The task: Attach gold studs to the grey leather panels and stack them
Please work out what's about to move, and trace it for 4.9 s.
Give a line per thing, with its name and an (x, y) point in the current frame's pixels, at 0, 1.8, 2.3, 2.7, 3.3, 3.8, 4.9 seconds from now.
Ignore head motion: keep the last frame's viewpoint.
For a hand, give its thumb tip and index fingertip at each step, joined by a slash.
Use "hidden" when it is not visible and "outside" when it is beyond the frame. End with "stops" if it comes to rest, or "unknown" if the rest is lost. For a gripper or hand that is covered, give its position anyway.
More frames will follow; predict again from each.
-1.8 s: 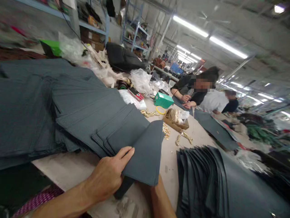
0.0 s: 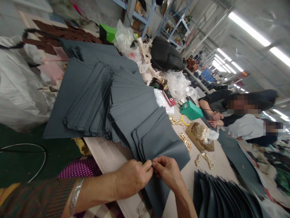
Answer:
grey leather panel: (165, 170) outside outside stops
grey leather panel: (156, 136) (156, 136) (156, 136) (156, 136) (156, 136) (156, 136) (160, 157)
handful of gold studs: hidden hidden (149, 188) (136, 194) (138, 189) (138, 186) hidden
gold stud: (152, 162) outside hidden hidden hidden hidden hidden
right hand: (153, 162)/(152, 166) outside unknown

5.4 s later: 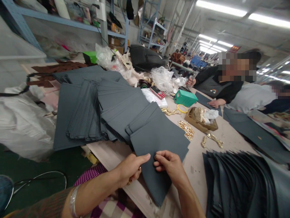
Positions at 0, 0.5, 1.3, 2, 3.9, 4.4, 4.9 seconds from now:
grey leather panel: (156, 154) (155, 156) (164, 160) (161, 164) (177, 183) outside (254, 171)
gold stud: hidden hidden hidden (185, 142) (161, 163) outside hidden
right hand: (155, 154)/(155, 156) (153, 152)/(157, 155) (193, 140)/(190, 139) (185, 141)/(186, 141) (198, 142)/(195, 140) outside unknown

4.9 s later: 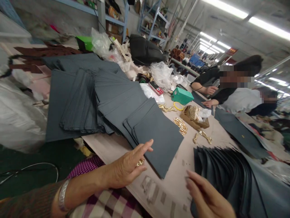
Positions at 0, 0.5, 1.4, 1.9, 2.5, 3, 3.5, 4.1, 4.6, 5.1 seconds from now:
grey leather panel: (158, 138) (158, 138) (148, 150) (150, 149) (148, 153) (159, 159) (159, 159) (159, 159) (158, 157) (157, 154)
handful of gold studs: (140, 162) (132, 168) (116, 180) (125, 172) hidden hidden hidden hidden hidden hidden
left hand: (143, 167)/(151, 142) (130, 169)/(153, 153) (143, 158)/(144, 157) (147, 152)/(145, 157) (144, 151)/(149, 155) (128, 171)/(146, 156) unknown

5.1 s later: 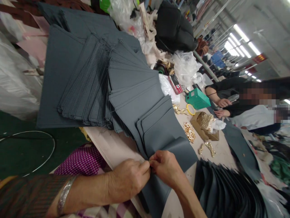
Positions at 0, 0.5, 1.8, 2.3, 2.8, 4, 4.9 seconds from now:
grey leather panel: (167, 167) (166, 164) (263, 181) (283, 200) outside stops
grey leather panel: (161, 128) (161, 128) (161, 128) (161, 128) (161, 128) (161, 128) (162, 166)
handful of gold studs: hidden hidden hidden hidden (151, 189) (120, 203) (129, 188)
gold stud: (150, 162) (149, 162) (252, 156) hidden hidden hidden hidden
right hand: (153, 163)/(150, 166) (153, 163)/(150, 167) outside unknown

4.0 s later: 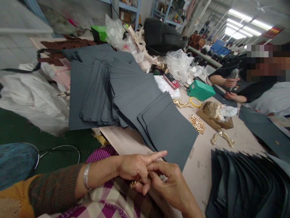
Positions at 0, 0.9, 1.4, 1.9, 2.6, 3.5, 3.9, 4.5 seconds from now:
grey leather panel: (172, 133) (167, 152) (170, 150) (168, 151) (176, 156) (174, 154) (174, 151) (174, 155)
handful of gold studs: (134, 184) (139, 172) (142, 165) hidden hidden hidden hidden hidden
left hand: (143, 186)/(162, 152) (157, 160)/(156, 151) (166, 143)/(159, 152) (164, 146)/(166, 150) (143, 160)/(161, 152) (152, 163)/(159, 159) stops
right hand: (152, 173)/(142, 176) (168, 150)/(167, 152) (166, 145)/(165, 147) (163, 143)/(167, 146) (199, 135)/(194, 136) (162, 151)/(159, 154) (161, 150)/(159, 153) (161, 151)/(161, 150)

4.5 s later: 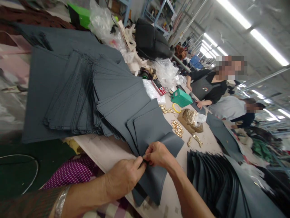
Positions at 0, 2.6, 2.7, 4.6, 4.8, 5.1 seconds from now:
grey leather panel: (159, 163) (247, 187) stops
grey leather panel: (150, 127) (150, 127) (150, 127) (147, 160) stops
gold stud: hidden (138, 174) (140, 169) (147, 152) (144, 154) (144, 155)
right hand: (146, 158)/(146, 158) (142, 174)/(137, 181) (142, 170)/(138, 177) (148, 151)/(146, 151) (144, 154)/(145, 155) (143, 153)/(147, 154)

